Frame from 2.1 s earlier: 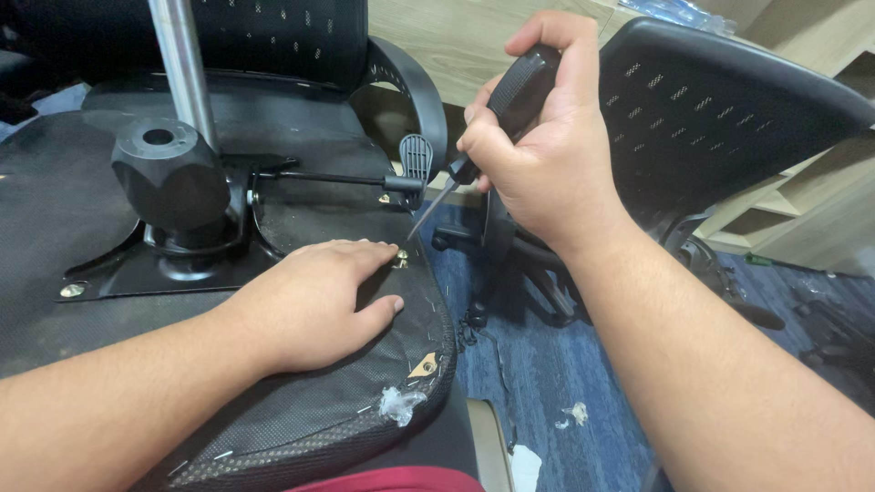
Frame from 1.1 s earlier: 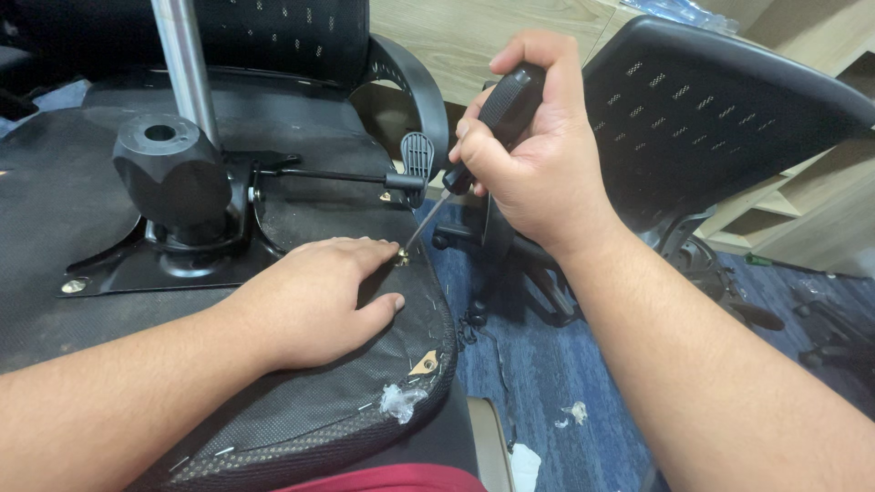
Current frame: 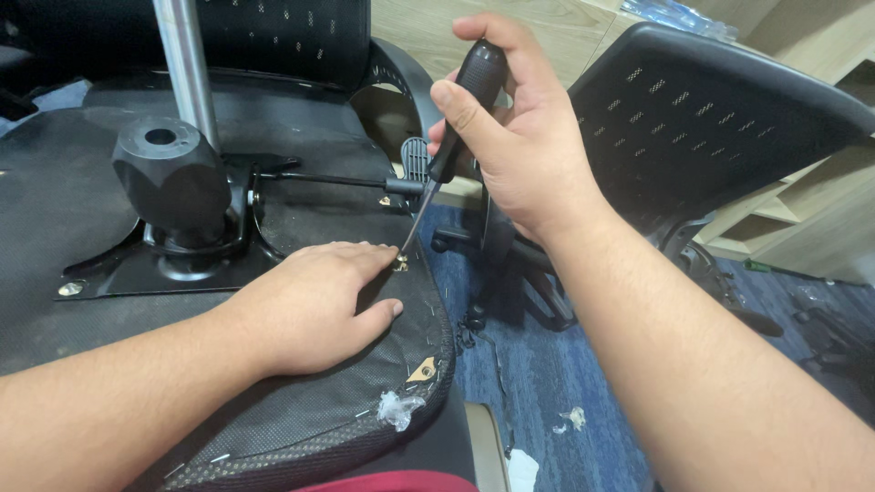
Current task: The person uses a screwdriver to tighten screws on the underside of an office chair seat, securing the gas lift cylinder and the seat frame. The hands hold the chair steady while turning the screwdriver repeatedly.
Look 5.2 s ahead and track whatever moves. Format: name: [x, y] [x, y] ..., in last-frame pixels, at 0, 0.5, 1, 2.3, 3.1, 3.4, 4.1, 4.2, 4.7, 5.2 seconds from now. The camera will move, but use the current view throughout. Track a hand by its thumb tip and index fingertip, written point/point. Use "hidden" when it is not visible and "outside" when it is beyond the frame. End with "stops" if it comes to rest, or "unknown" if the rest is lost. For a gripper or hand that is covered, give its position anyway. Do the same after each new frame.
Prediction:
right hand: [437, 97]/[457, 30] [439, 86]/[467, 28] [473, 75]/[478, 50] [486, 98]/[479, 58] [480, 98]/[465, 52] [472, 91]/[455, 42] [447, 102]/[462, 49] [475, 111]/[476, 57] [450, 97]/[470, 32] [458, 90]/[463, 44]

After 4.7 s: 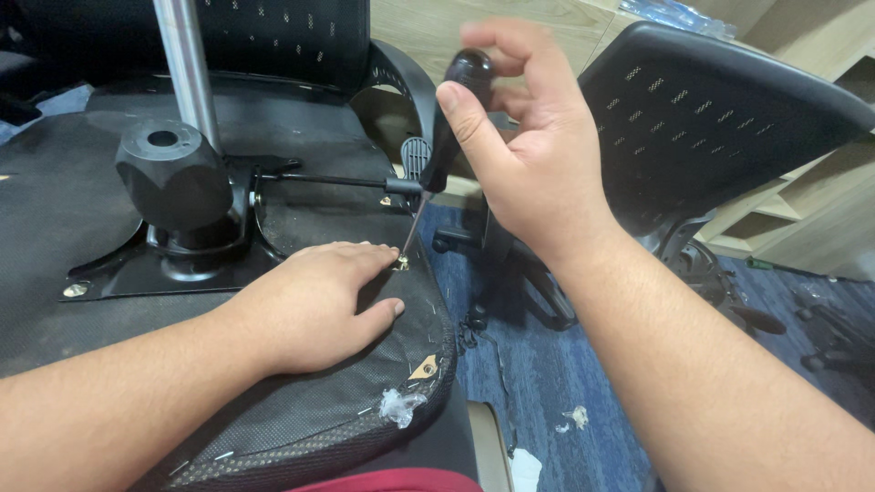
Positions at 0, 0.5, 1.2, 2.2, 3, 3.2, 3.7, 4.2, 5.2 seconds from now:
right hand: [446, 96]/[465, 31] [454, 89]/[459, 43] [449, 91]/[455, 53] [455, 86]/[465, 44] [457, 88]/[466, 52] [476, 86]/[457, 44] [469, 90]/[472, 53] [441, 92]/[460, 58] [478, 91]/[467, 57]

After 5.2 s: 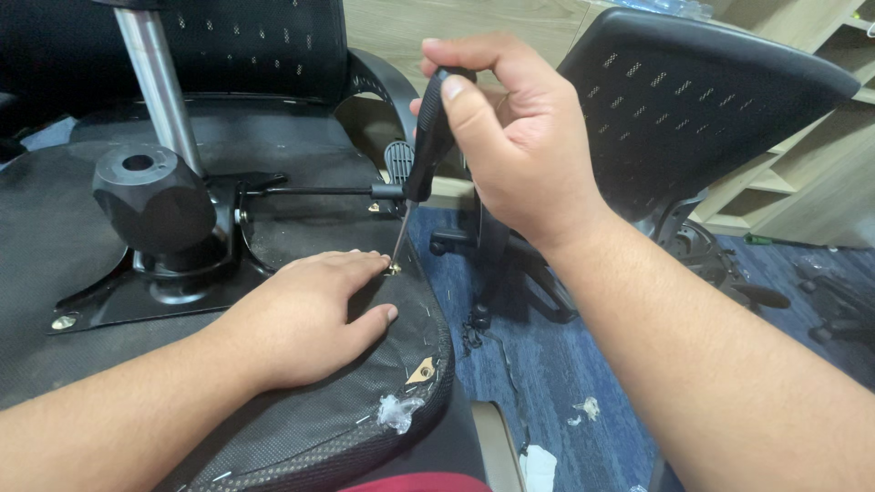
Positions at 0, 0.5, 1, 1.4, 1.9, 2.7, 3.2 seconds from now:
right hand: [446, 94]/[431, 62] [431, 97]/[447, 73] [432, 89]/[436, 64] [427, 79]/[434, 46] [432, 99]/[442, 66] [406, 100]/[429, 51] [421, 87]/[432, 57]

